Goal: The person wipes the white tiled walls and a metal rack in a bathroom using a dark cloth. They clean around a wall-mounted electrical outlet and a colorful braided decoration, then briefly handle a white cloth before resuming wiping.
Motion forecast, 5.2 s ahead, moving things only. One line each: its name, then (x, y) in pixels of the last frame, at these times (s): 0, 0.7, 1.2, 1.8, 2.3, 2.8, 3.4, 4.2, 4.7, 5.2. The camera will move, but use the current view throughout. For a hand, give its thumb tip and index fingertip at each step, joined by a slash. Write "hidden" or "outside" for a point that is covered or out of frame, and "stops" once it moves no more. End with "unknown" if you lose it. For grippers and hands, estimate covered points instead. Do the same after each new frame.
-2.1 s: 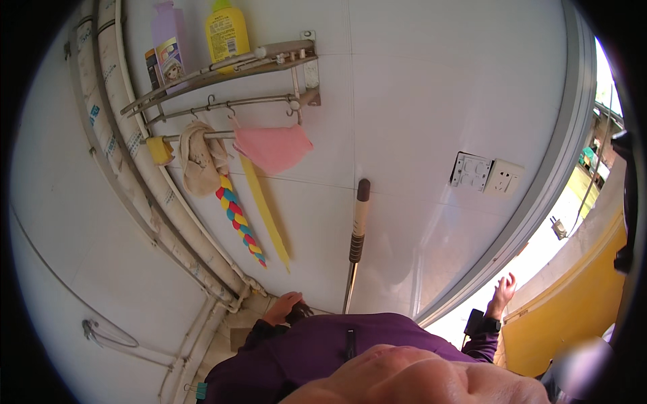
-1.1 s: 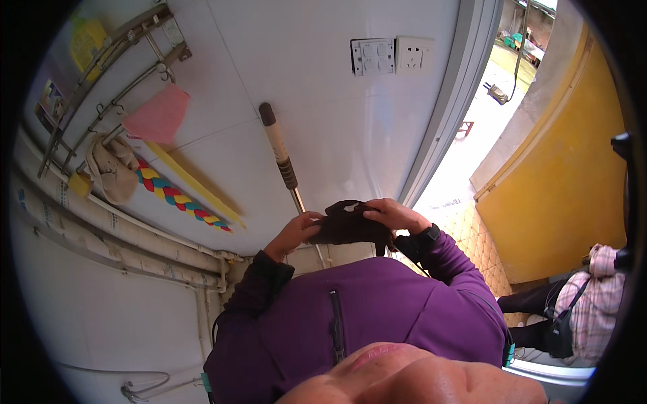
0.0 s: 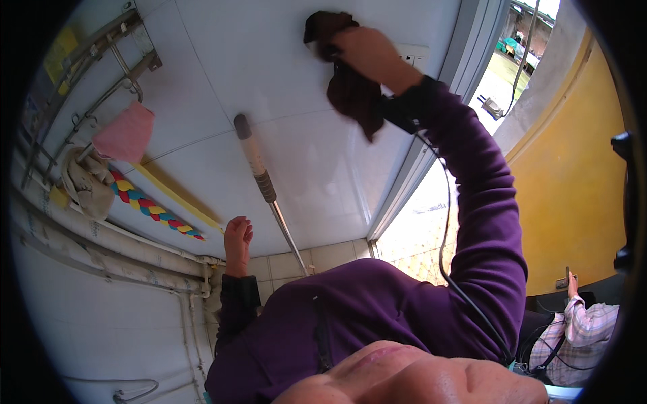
dark brown cloth: (349, 76) (350, 37) outside outside outside (229, 79) (277, 33) (270, 143) (293, 164) (277, 88)
mop with metal pole and beige-brown grip: (266, 189) (266, 189) (266, 189) (266, 189) (266, 189) (266, 189) (250, 203) (215, 247) (226, 220) (231, 217)
left hand: (243, 222)/(242, 218) (225, 238)/(224, 235) (209, 253)/(210, 249) (205, 242)/(206, 239) (199, 244)/(199, 241) (225, 240)/(224, 236) (261, 195)/(250, 187) (222, 241)/(210, 232) (232, 219)/(220, 208) (229, 213)/(219, 203)
right hand: (346, 48)/(349, 40) (386, 2)/outside outside unknown

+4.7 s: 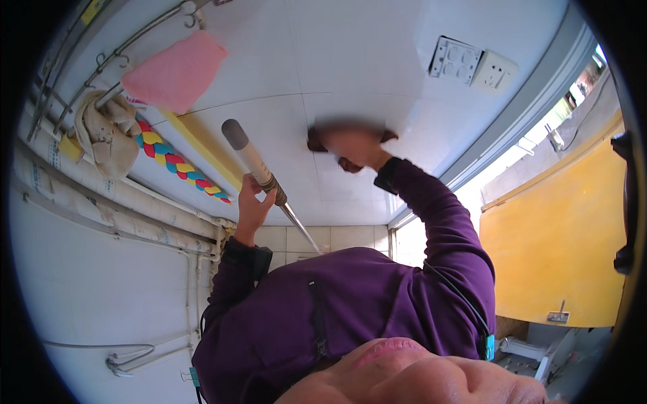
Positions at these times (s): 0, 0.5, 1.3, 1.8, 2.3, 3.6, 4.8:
dark brown cloth: (349, 141) (358, 59) (469, 109) (489, 110) (465, 143) (323, 159) (323, 183)
mop with metal pole and beige-brown grip: (274, 192) (276, 188) (280, 185) (282, 180) (276, 196) (259, 214) (254, 194)
left hand: (274, 190)/(261, 176) (271, 182)/(261, 170) (276, 178)/(265, 166) (277, 173)/(266, 162) (265, 195)/(252, 176) (248, 221)/(237, 202) (246, 200)/(238, 182)
right hand: (339, 153)/(332, 143) (368, 86)/(355, 69) (462, 115)/(473, 102) (511, 88)/(524, 70) (447, 147)/(461, 135) (302, 172)/(292, 162) (304, 190)/(292, 184)

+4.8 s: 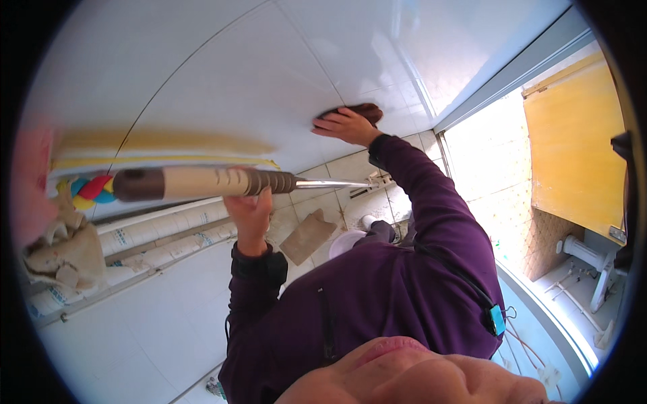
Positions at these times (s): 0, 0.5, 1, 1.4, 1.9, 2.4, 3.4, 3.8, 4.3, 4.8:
dark brown cloth: (356, 113) outside (450, 104) outside (449, 126) (475, 72) (458, 100) (461, 100) (500, 73) (454, 109)
mop with metal pole and beige-brown grip: (273, 183) (270, 162) (263, 155) (266, 139) (250, 132) (230, 140) (238, 141) (245, 139) (258, 135) (248, 135)
left hand: (267, 188)/(246, 170) (262, 164)/(230, 139) (251, 159)/(227, 135) (256, 138)/(234, 117) (238, 128)/(219, 117) (222, 131)/(198, 120) (233, 133)/(212, 124) (240, 132)/(210, 123) (254, 129)/(217, 119) (242, 127)/(222, 118)
right hand: (334, 130)/(317, 129) outside (453, 101)/(458, 93) outside (445, 124)/(450, 123) (456, 73)/(476, 67) (462, 98)/(465, 94) (473, 95)/(474, 93) (496, 71)/(512, 64) (463, 106)/(466, 100)

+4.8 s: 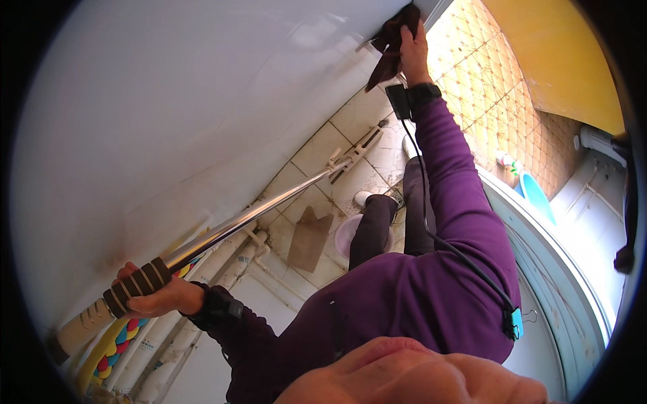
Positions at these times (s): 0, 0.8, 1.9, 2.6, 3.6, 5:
dark brown cloth: (392, 42) (422, 4) (385, 49) (233, 203) (244, 188) (210, 257)
mop with metal pole and beige-brown grip: (139, 286) (150, 290) (211, 346) (236, 367) (234, 373) (245, 372)
left hand: (124, 302)/(115, 283) (139, 301)/(124, 294) (208, 367)/(198, 341) (234, 385)/(223, 370) (243, 389)/(222, 380) (252, 382)/(235, 367)
right hand: (402, 33)/(404, 23) (414, 21)/(413, 4) (389, 41)/(389, 35) (243, 212)/(238, 201) (237, 185)/(231, 192) (225, 248)/(211, 260)

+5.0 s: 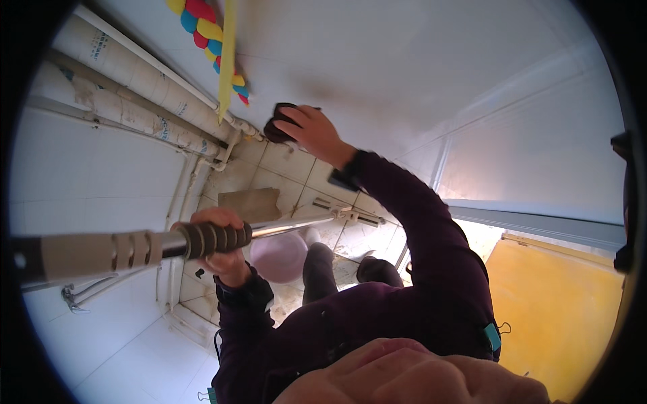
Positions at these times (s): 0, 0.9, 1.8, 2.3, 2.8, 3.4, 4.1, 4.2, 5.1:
dark brown cloth: (284, 121) (291, 70) outside outside hidden hidden hidden hidden hidden
mop with metal pole and beige-brown grip: (215, 238) (234, 234) (242, 215) (250, 198) (238, 168) (259, 146) (243, 143) (243, 142) (342, 83)
left hand: (213, 261)/(198, 217) (243, 246)/(222, 210) (248, 224)/(223, 196) (258, 207)/(233, 182) (249, 177)/(225, 152) (268, 156)/(246, 131) (252, 152)/(229, 129) (255, 150)/(232, 127) (353, 89)/(337, 58)
right hand: (300, 137)/(285, 124) (258, 86)/(248, 79) (231, 2)/outside outside unknown

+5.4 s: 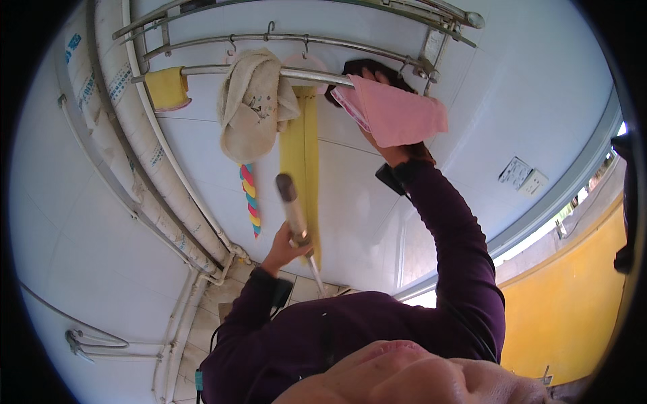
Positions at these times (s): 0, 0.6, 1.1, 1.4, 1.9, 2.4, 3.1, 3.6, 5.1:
dark brown cloth: (372, 77) (262, 45) (303, 44) (335, 58) (365, 56) (437, 110) (459, 136) (387, 66) (353, 96)
mop with metal pole and beige-brown grip: (302, 240) (289, 254) (284, 254) (284, 255) (278, 252) (274, 248) (311, 217) (316, 203) (308, 207)
left hand: (311, 244)/(304, 224) (299, 262)/(291, 246) (290, 259)/(284, 241) (289, 260)/(284, 242) (285, 257)/(278, 239) (278, 254)/(272, 240) (315, 220)/(306, 207) (321, 204)/(309, 193) (318, 242)/(314, 209)
right hand: (348, 98)/(350, 73) (279, 64)/(276, 38) (307, 45)/(284, 35) (307, 77)/(306, 50) (344, 84)/(359, 52) (396, 110)/(401, 91) (457, 138)/(449, 117) (386, 50)/(376, 35) (399, 111)/(363, 85)

